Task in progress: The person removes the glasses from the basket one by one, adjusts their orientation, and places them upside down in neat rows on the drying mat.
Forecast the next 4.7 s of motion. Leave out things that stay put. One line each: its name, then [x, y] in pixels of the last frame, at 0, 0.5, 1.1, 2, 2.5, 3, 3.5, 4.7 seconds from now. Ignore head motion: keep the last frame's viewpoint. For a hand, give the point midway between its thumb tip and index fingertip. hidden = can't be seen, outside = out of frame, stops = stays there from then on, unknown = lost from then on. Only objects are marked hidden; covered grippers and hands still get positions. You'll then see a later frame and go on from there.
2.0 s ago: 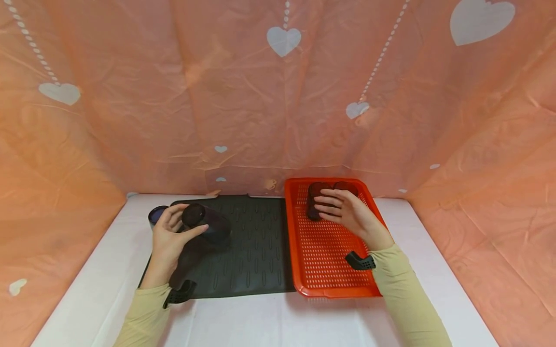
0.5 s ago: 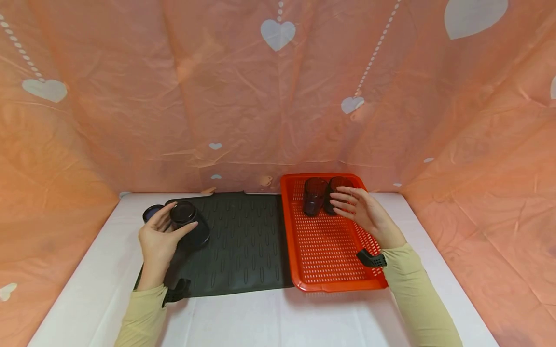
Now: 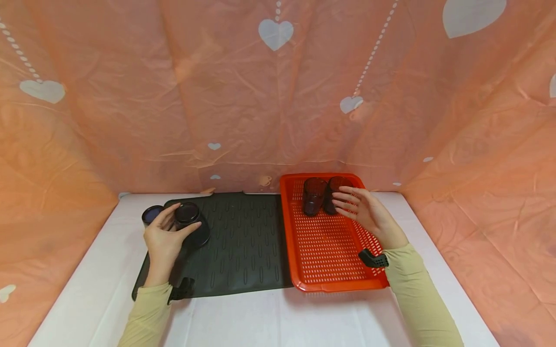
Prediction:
right hand: [343, 187] [345, 186] [352, 185] [361, 176] [359, 171] [353, 170] [345, 170] [336, 184]

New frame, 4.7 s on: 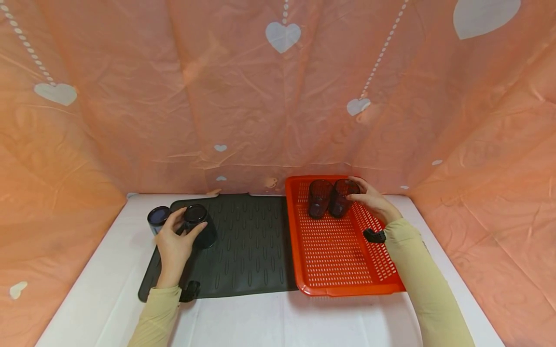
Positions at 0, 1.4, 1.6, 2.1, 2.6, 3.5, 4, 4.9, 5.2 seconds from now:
dark translucent drinking glass: [343, 198] [344, 198] [344, 198] [345, 201] [347, 206] [351, 209] [353, 204] [346, 197] [339, 195]
right hand: [342, 186] [341, 190] [341, 190] [342, 192] [344, 197] [350, 198] [358, 193] [356, 186] [351, 184]

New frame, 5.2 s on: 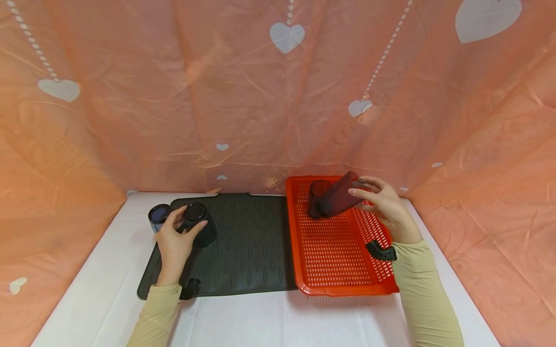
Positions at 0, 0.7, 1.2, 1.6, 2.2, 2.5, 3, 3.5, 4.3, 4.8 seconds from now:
dark translucent drinking glass: [340, 196] [314, 191] [299, 192] [292, 193] [281, 196] [277, 198] [273, 198] [268, 197] [263, 197] [262, 198]
left hand: [192, 215] [191, 215] [189, 213] [188, 213] [187, 213] [187, 213] [195, 208] [215, 208] [237, 209] [246, 209]
right hand: [352, 184] [327, 180] [312, 181] [304, 182] [295, 184] [290, 185] [286, 186] [282, 185] [279, 185] [278, 187]

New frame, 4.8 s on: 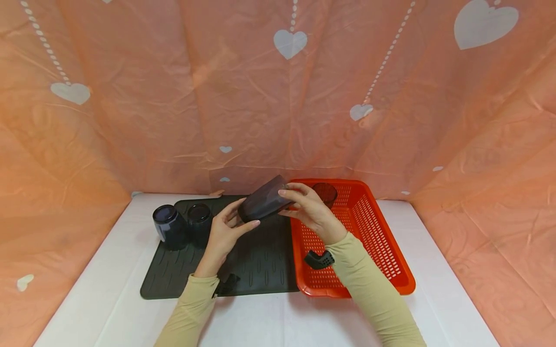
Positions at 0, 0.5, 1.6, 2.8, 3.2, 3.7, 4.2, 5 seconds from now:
dark translucent drinking glass: [264, 200] [263, 201] [257, 205] [242, 209] [240, 211] [238, 214] [237, 219] [238, 225]
left hand: [248, 210] [246, 210] [237, 208] [224, 208] [222, 212] [223, 212] [226, 212] [232, 214]
right hand: [280, 188] [279, 190] [278, 198] [305, 187] [312, 187] [317, 187] [322, 186] [332, 191]

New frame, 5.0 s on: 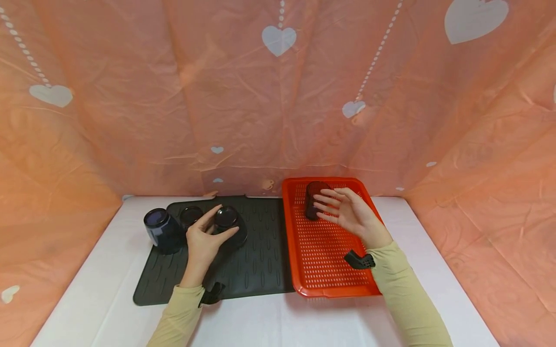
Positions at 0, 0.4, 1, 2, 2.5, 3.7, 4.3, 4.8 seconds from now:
right hand: [326, 189] [328, 191] [331, 191] [341, 190] [342, 187] [338, 177] [332, 177] [327, 177]

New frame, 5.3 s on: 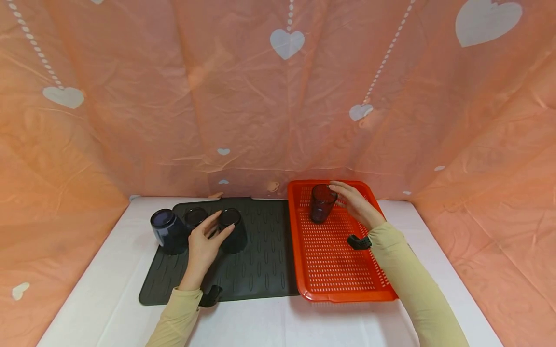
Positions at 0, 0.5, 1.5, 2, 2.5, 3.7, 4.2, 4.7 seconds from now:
dark translucent drinking glass: [322, 203] [323, 204] [323, 203] [325, 206] [331, 203] [325, 190] [312, 189] [300, 191]
right hand: [328, 184] [322, 191] [319, 195] [321, 196] [332, 190] [338, 179] [326, 178] [315, 180]

